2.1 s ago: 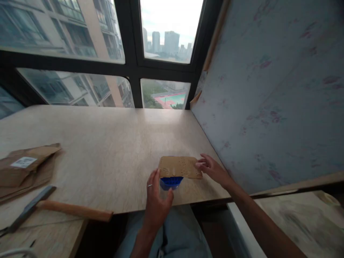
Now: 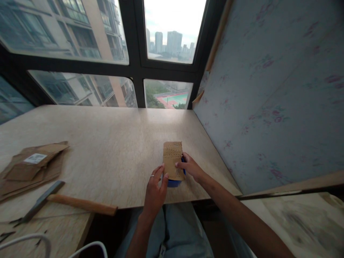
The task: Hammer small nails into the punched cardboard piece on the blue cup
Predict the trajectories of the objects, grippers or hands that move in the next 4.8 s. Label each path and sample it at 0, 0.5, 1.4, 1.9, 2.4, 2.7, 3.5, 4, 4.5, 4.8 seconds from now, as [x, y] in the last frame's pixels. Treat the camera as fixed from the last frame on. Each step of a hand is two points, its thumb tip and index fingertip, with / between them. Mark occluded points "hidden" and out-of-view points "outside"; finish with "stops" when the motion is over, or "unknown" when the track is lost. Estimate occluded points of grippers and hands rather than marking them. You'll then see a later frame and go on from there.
wooden-handled hammer: [70, 201] [70, 201] [70, 201] [70, 201] [70, 201] [68, 208] [112, 182] [203, 175] stops
small dark nail: [41, 238] [41, 238] [41, 238] [41, 238] [41, 238] [41, 238] [69, 209] [160, 162] [176, 151] [179, 155]
left hand: [166, 174]/[165, 166] [170, 180]/[165, 166] [170, 179]/[166, 166] [171, 182]/[162, 166] [33, 246]/[38, 236] [32, 251]/[35, 245] [68, 215]/[66, 216] [159, 158]/[158, 158] [177, 153]/[178, 150] [179, 156]/[181, 153]
right hand: [176, 164]/[175, 155] [179, 154]/[177, 156] [175, 161]/[179, 152] [174, 160]/[179, 150] [102, 212]/[99, 195] [84, 212]/[85, 204] [113, 195]/[116, 191] [196, 180]/[199, 185] [200, 184]/[202, 189] [199, 180]/[201, 186]

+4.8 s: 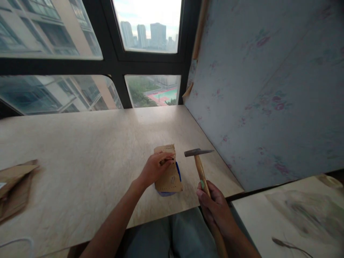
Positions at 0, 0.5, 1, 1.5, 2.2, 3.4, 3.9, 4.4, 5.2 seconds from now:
wooden-handled hammer: [203, 180] [201, 179] [199, 172] [192, 174] [197, 172] hidden hidden [152, 204] [191, 179]
left hand: [172, 160]/[175, 156] [171, 161]/[174, 156] [173, 163]/[173, 153] [173, 163]/[173, 152] [173, 163]/[173, 151] outside outside outside [157, 174]/[155, 169]
right hand: [198, 189]/[200, 193] [198, 187]/[200, 195] [202, 188]/[196, 185] [198, 186]/[196, 190] [200, 185]/[194, 181] unknown

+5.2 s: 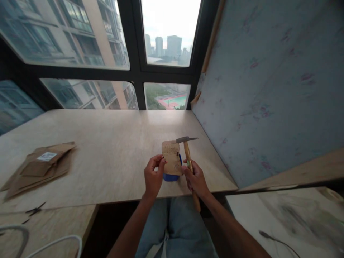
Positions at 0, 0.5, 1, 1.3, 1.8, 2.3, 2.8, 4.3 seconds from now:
wooden-handled hammer: [190, 164] [188, 159] [188, 157] [189, 156] [195, 156] [198, 157] [197, 158] [202, 163]
small dark nail: [163, 158] [173, 152] [175, 151] stops
left hand: [164, 158]/[163, 155] [173, 152]/[173, 145] [173, 152]/[174, 145] [174, 152]/[175, 145] [174, 152]/[174, 146] [174, 152]/[175, 147] [174, 153]/[175, 147] [156, 156]/[156, 148]
right hand: [183, 165]/[183, 163] [180, 164]/[183, 158] [180, 162]/[182, 156] [182, 159]/[182, 155] [192, 159]/[190, 161] [196, 161]/[196, 166] [195, 163]/[195, 168] [200, 169]/[196, 169]

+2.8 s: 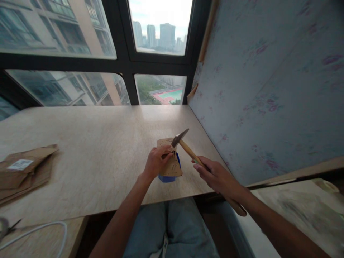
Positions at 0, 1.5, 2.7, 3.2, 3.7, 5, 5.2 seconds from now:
wooden-handled hammer: [197, 159] [202, 164] hidden [172, 169] [191, 166] [196, 162] [192, 160]
small dark nail: hidden hidden hidden hidden [124, 167] [170, 153] [170, 153]
left hand: [170, 153]/[172, 147] [150, 159]/[149, 150] outside [9, 230]/[5, 230] [125, 163]/[122, 163] [168, 154]/[170, 147] [167, 154]/[170, 149]
right hand: [194, 165]/[195, 170] [200, 172]/[195, 171] unknown

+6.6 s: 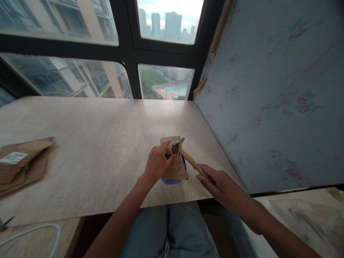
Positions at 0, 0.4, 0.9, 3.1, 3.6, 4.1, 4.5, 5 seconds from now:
wooden-handled hammer: [196, 166] [196, 165] [203, 165] hidden [205, 182] [214, 180] [210, 179] [209, 175]
small dark nail: hidden hidden hidden hidden outside [61, 218] [118, 185] [171, 152]
left hand: [173, 155]/[174, 142] [173, 155]/[174, 145] [170, 156]/[171, 140] outside outside unknown

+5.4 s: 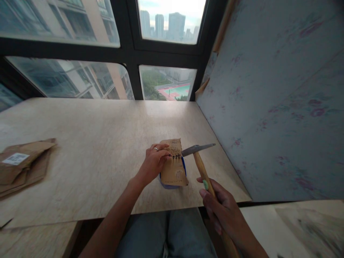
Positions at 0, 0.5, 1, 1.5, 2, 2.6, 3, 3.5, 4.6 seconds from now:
wooden-handled hammer: [206, 180] [203, 178] [196, 175] [195, 173] [195, 174] [202, 170] [205, 170] stops
left hand: [167, 156]/[170, 157] [169, 157]/[173, 158] [169, 157]/[173, 158] [169, 158]/[173, 158] [169, 158]/[173, 160] [175, 162]/[174, 152] [178, 158]/[179, 155] stops
right hand: [201, 188]/[197, 180] [198, 186]/[192, 178] [191, 184]/[185, 175] [195, 185]/[188, 175] [196, 186]/[189, 180] [199, 179]/[194, 173] [202, 178]/[195, 171] [202, 180]/[195, 173] [205, 183]/[197, 176]

